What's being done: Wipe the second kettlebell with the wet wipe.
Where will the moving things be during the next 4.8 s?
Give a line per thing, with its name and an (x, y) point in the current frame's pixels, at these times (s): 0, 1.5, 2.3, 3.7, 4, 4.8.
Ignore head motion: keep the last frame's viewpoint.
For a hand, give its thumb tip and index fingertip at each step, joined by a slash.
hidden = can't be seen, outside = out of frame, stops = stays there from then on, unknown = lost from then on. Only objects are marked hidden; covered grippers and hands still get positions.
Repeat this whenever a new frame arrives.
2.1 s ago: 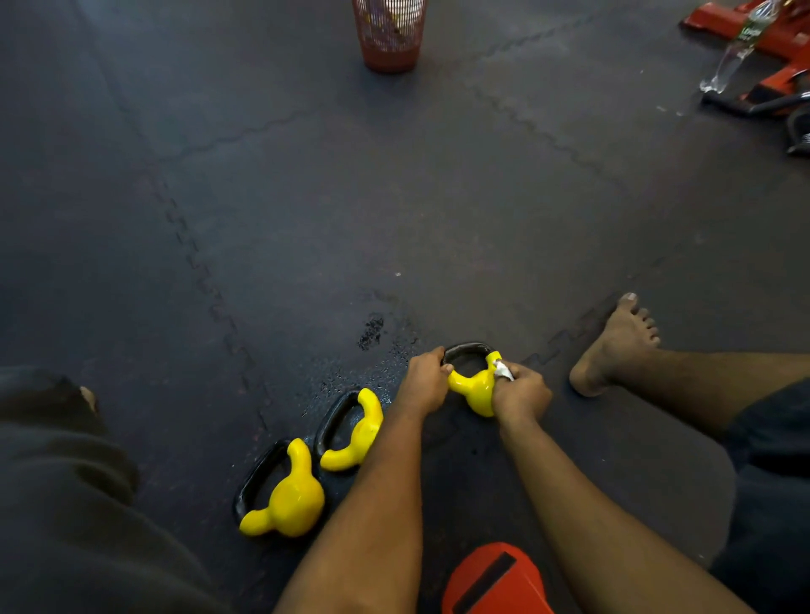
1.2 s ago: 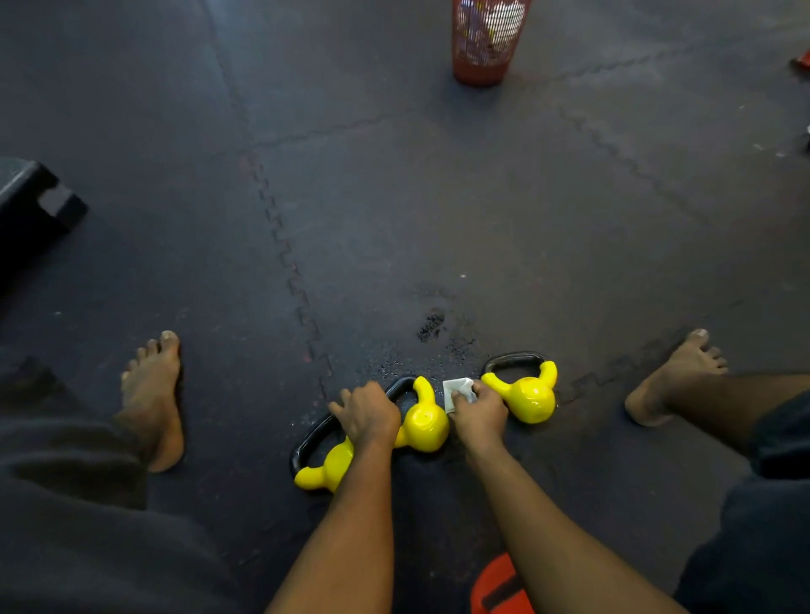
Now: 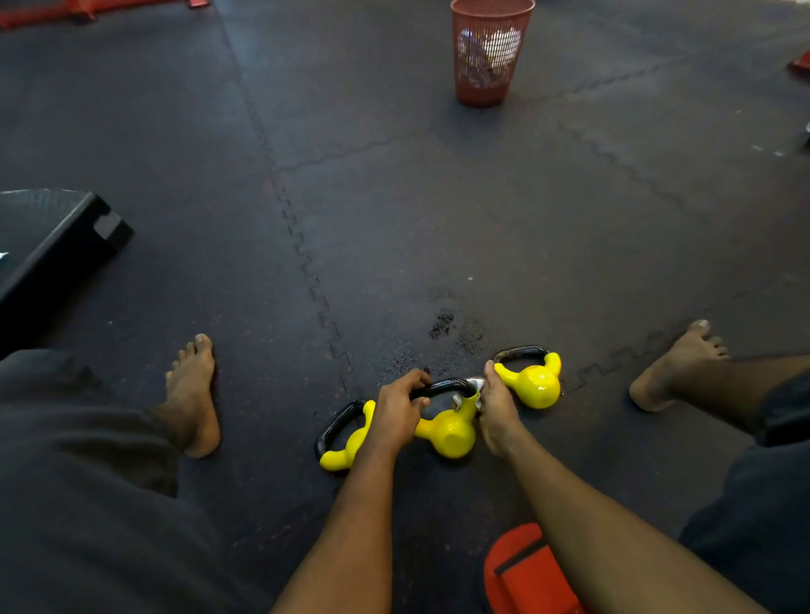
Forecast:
yellow kettlebell with black handle: (448, 420) (449, 417) (455, 419) (467, 424) (457, 420) (461, 423)
white wet wipe: (475, 387) (466, 397) (474, 406) (496, 404) (487, 399) (484, 382)
left hand: (422, 403)/(429, 385) (433, 397)/(435, 375) (435, 396)/(441, 376) (469, 399)/(471, 382) (441, 394)/(448, 379) (453, 392)/(463, 378)
right hand: (481, 364)/(449, 384) (472, 395)/(476, 394) (462, 400)/(470, 394) (479, 399)/(493, 401) (467, 395)/(476, 397) (483, 379)/(478, 373)

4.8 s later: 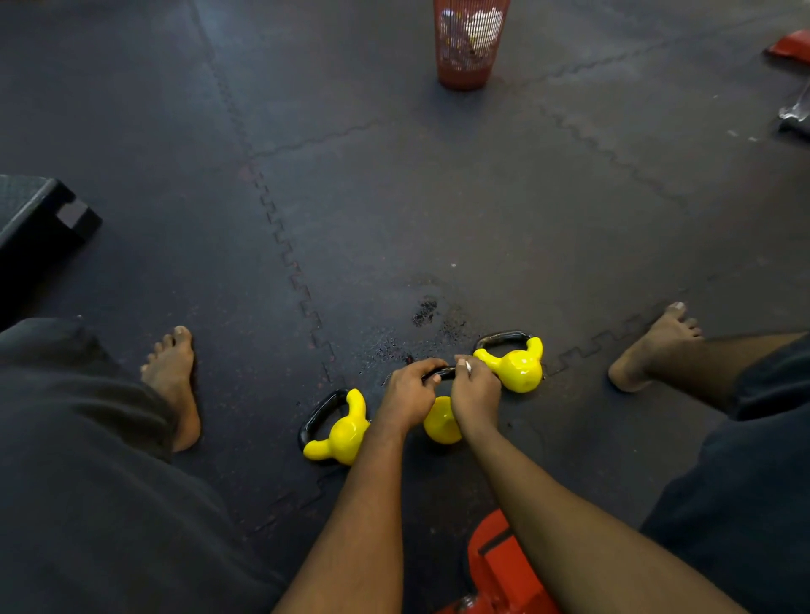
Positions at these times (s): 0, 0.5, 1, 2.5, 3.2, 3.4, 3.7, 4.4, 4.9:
white wet wipe: (467, 367) (471, 370) (468, 373) (467, 374) (470, 378) (468, 375) (467, 374) (474, 388) (465, 386)
left hand: (436, 377)/(446, 363) (442, 380)/(450, 377) (442, 379)/(449, 377) (441, 379)/(448, 374) (443, 378)/(451, 373) (437, 377)/(446, 371) (438, 377)/(445, 371) (437, 385)/(444, 381) (423, 377)/(432, 396)
right hand: (465, 364)/(461, 358) (464, 365)/(460, 377) (460, 374)/(463, 369) (474, 372)/(462, 378) (474, 386)/(473, 373) (465, 384)/(465, 377) (468, 381)/(461, 378) (468, 399)/(467, 387) (476, 389)/(465, 377)

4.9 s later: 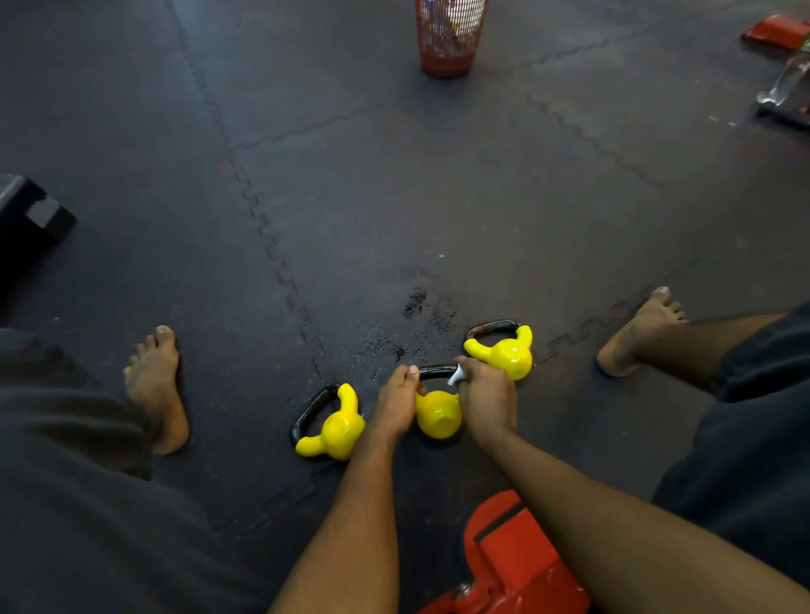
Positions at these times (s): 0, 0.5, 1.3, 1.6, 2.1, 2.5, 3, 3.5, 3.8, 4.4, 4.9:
left hand: (414, 369)/(424, 388) (415, 365)/(423, 387) (419, 362)/(424, 383) (419, 361)/(423, 381) (419, 361)/(425, 381) (429, 360)/(434, 381) (430, 361)/(434, 384) (432, 362)/(434, 384) (429, 364)/(433, 384) (427, 362)/(432, 381) (420, 361)/(421, 372)
right hand: (467, 379)/(456, 367) (460, 380)/(449, 370) (460, 378)/(451, 374) (458, 380)/(449, 374) (455, 380)/(449, 371) (463, 391)/(468, 346) (473, 373)/(475, 348) (472, 359)/(464, 368) (466, 359)/(459, 368) (476, 366)/(463, 377) (474, 366)/(462, 370)

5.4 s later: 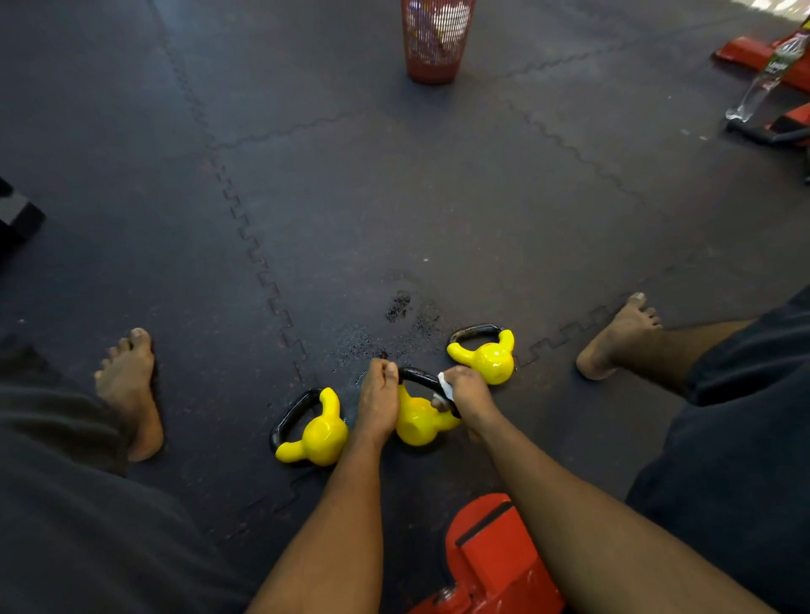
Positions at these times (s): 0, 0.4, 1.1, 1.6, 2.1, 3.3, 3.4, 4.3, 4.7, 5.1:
yellow kettlebell with black handle: (420, 409) (409, 416) (398, 417) (396, 409) (400, 407) (393, 409) (392, 409) stops
white wet wipe: (445, 386) (428, 406) (421, 372) (423, 376) (420, 374) (410, 382) (408, 377) (402, 383) (416, 389) (394, 378)
left hand: (392, 365)/(397, 376) (403, 369)/(393, 373) (415, 379)/(413, 385) (374, 367)/(379, 387) (388, 358)/(386, 382) (378, 359)/(375, 384) (381, 358)/(379, 383) (376, 358)/(377, 380) (377, 359)/(375, 381) (366, 358)/(368, 382)
right hand: (444, 375)/(434, 389) (418, 395)/(416, 394) (427, 363)/(420, 363) (430, 365)/(419, 372) (424, 364)/(419, 376) (412, 373)/(408, 379) (413, 381)/(408, 373) (407, 392)/(404, 368) (408, 400)/(406, 387) (396, 387)/(391, 367)

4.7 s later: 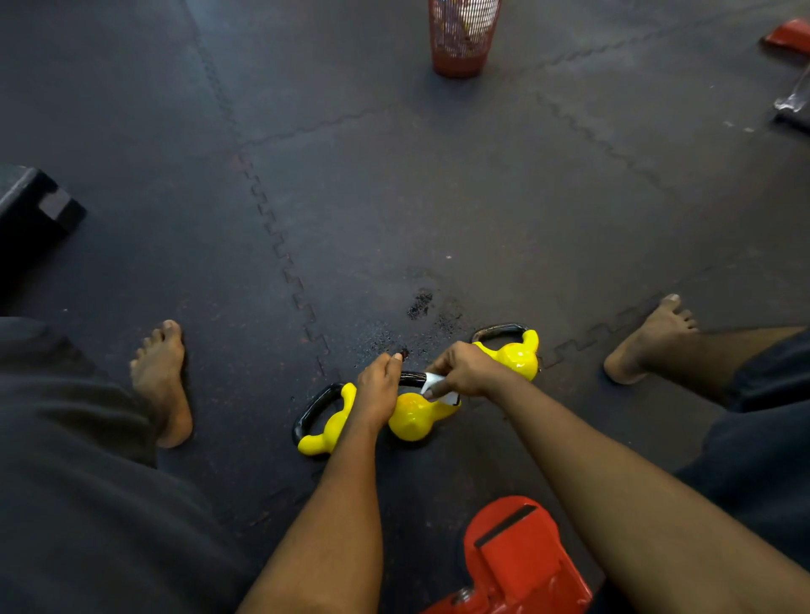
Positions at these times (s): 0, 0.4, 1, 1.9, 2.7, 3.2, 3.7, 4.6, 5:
white wet wipe: (437, 387) (415, 375) (427, 377) (449, 370) (437, 377) (426, 369) (430, 371) (435, 379) (422, 383)
left hand: (399, 357)/(397, 378) (387, 355)/(389, 379) (401, 353)/(402, 376) (410, 346)/(405, 360) (395, 354)/(391, 373) (390, 356)/(385, 377) (394, 356)/(391, 375) (396, 352)/(391, 369) (382, 355)/(379, 378)
right hand: (429, 398)/(426, 385) (417, 385)/(412, 365) (428, 387)/(426, 364) (442, 379)/(435, 365) (423, 388)/(423, 378) (415, 380)/(421, 378) (422, 373)/(425, 377) (426, 376)/(433, 378) (414, 384)/(420, 394)

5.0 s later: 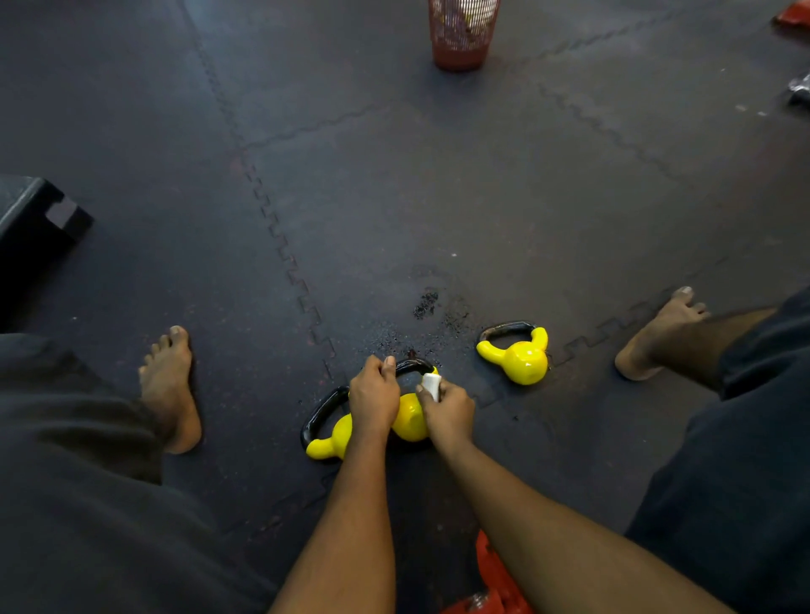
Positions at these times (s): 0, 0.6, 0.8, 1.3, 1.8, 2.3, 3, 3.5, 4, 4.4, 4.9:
white wet wipe: (430, 385) (436, 388) (436, 389) (434, 385) (440, 378) (441, 387) (438, 386) (444, 387) (443, 382) (444, 379) (461, 383)
left hand: (389, 357)/(386, 381) (396, 360)/(391, 380) (395, 361)/(390, 382) (396, 358)/(392, 378) (400, 356)/(395, 372) (402, 357)/(397, 375) (399, 358)/(394, 374) (402, 357)/(400, 368) (401, 362)/(402, 370) (400, 361)/(402, 371) (396, 357)/(396, 356)
right hand: (421, 385)/(428, 395) (417, 387)/(428, 391) (419, 394)/(423, 389) (417, 384)/(423, 374) (424, 382)/(433, 382) (423, 390)/(425, 382) (420, 387)/(419, 379) (431, 387)/(440, 390) (428, 380)/(442, 385) (428, 381)/(444, 385) (463, 375)/(461, 376)

